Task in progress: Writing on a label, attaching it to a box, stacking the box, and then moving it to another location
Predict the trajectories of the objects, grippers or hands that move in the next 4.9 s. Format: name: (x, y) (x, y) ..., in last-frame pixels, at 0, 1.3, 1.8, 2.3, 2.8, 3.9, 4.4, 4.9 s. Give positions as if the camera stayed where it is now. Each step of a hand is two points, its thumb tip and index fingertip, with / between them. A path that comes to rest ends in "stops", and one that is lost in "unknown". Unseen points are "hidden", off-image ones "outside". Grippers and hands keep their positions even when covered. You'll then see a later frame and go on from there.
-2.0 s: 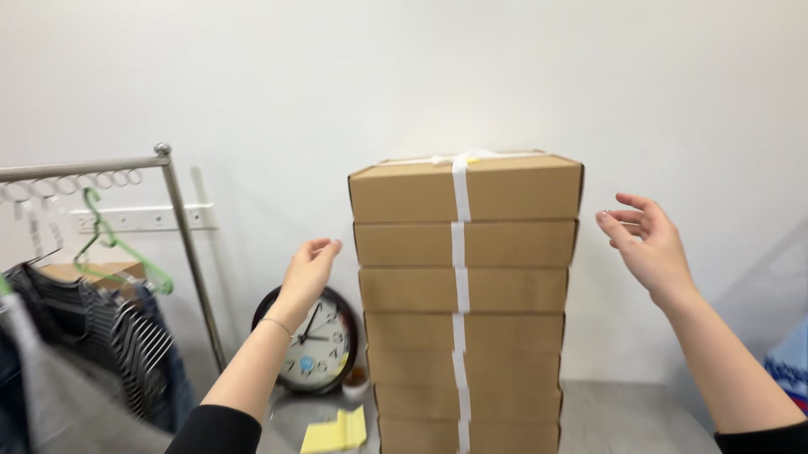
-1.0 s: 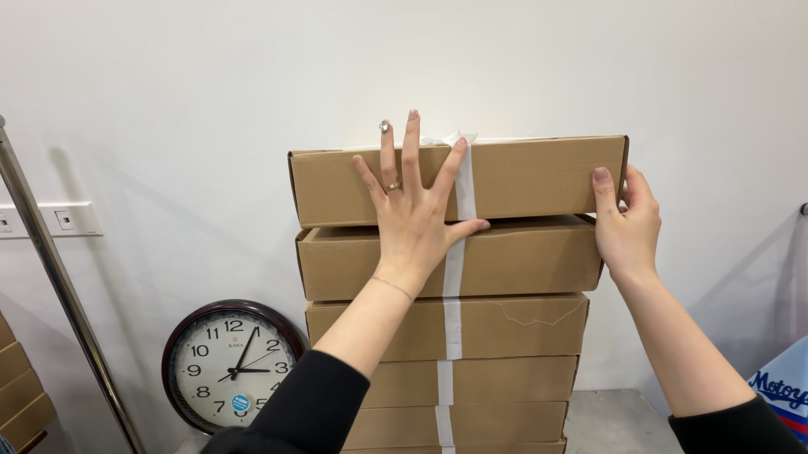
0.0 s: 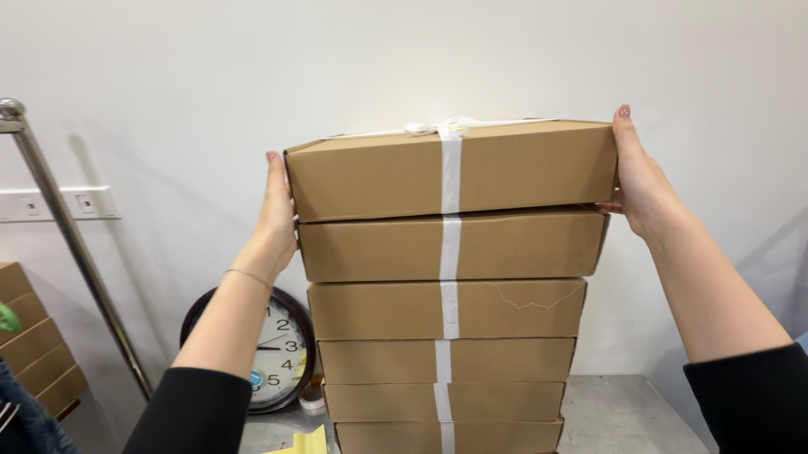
cardboard box with white ribbon: (451, 168) outside hidden hidden hidden hidden hidden hidden
left hand: (270, 154)/(320, 168) outside unknown

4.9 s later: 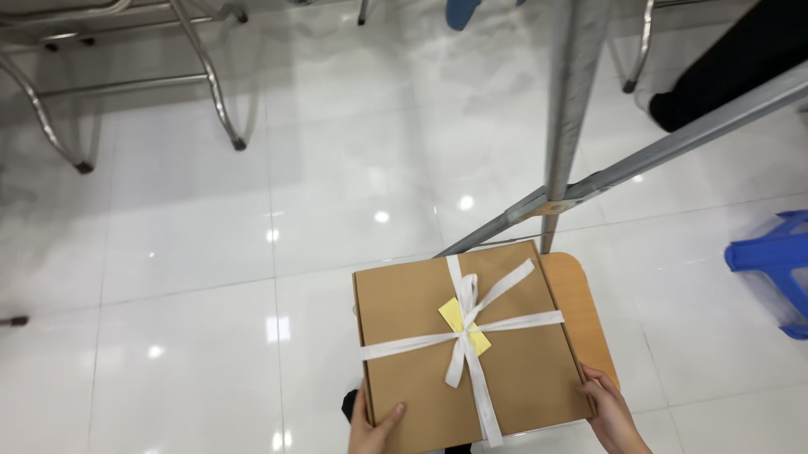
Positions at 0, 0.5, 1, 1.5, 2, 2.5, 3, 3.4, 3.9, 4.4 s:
cardboard box with white ribbon: (467, 347) (448, 340) stops
left hand: (401, 404)/(370, 375) (340, 381)/(319, 362) outside outside outside outside outside outside unknown
right hand: (582, 389)/(578, 371) (551, 352)/(540, 345) (309, 368)/(298, 329) outside outside outside outside outside unknown

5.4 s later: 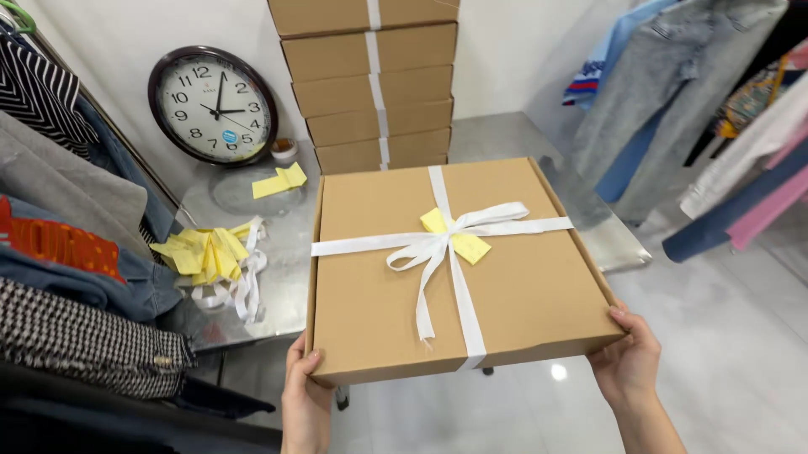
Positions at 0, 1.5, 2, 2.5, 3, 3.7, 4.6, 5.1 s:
cardboard box with white ribbon: (454, 262) outside outside outside outside outside outside outside
left hand: (313, 355)/(314, 333) outside unknown
right hand: (614, 314)/(599, 295) outside unknown

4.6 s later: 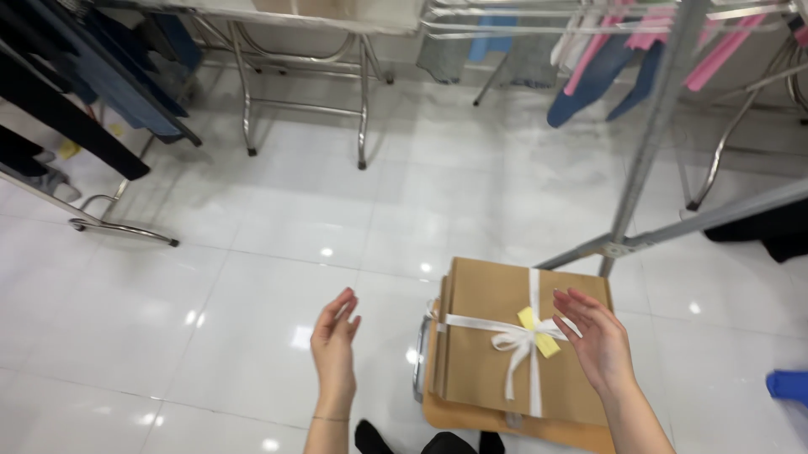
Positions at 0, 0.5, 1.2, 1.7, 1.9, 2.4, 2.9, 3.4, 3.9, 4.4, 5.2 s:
left hand: (347, 322)/(349, 296) (98, 376)/(100, 335) outside outside outside (62, 25)/(83, 15) outside outside outside outside outside
right hand: (577, 307)/(568, 293) (381, 242)/(378, 231) (181, 133)/(179, 129) (173, 91)/(174, 86) (164, 86)/(169, 83) (221, 39)/(227, 36) outside outside outside outside outside

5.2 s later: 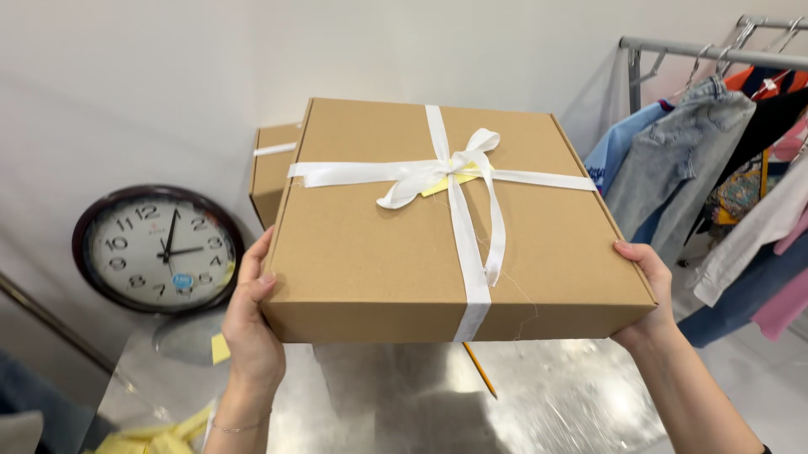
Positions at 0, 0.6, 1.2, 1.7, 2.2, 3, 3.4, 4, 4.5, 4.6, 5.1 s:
cardboard box with white ribbon: (452, 214) outside outside outside hidden hidden hidden outside outside outside outside
left hand: (267, 281)/(275, 230) outside unknown
right hand: (619, 246)/(587, 233) outside outside unknown

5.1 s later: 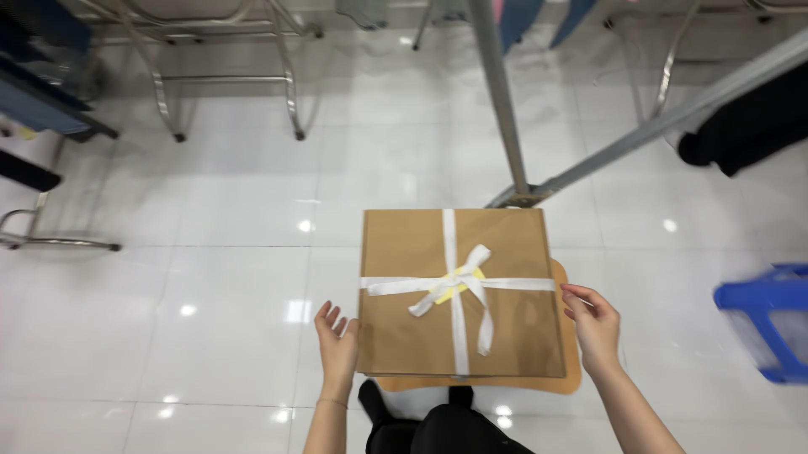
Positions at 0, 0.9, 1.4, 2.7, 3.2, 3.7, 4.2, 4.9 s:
left hand: (353, 321)/(329, 305) outside outside outside outside outside outside outside
right hand: (568, 294)/(563, 289) (198, 274)/(199, 265) (123, 137)/(127, 136) outside outside outside outside outside

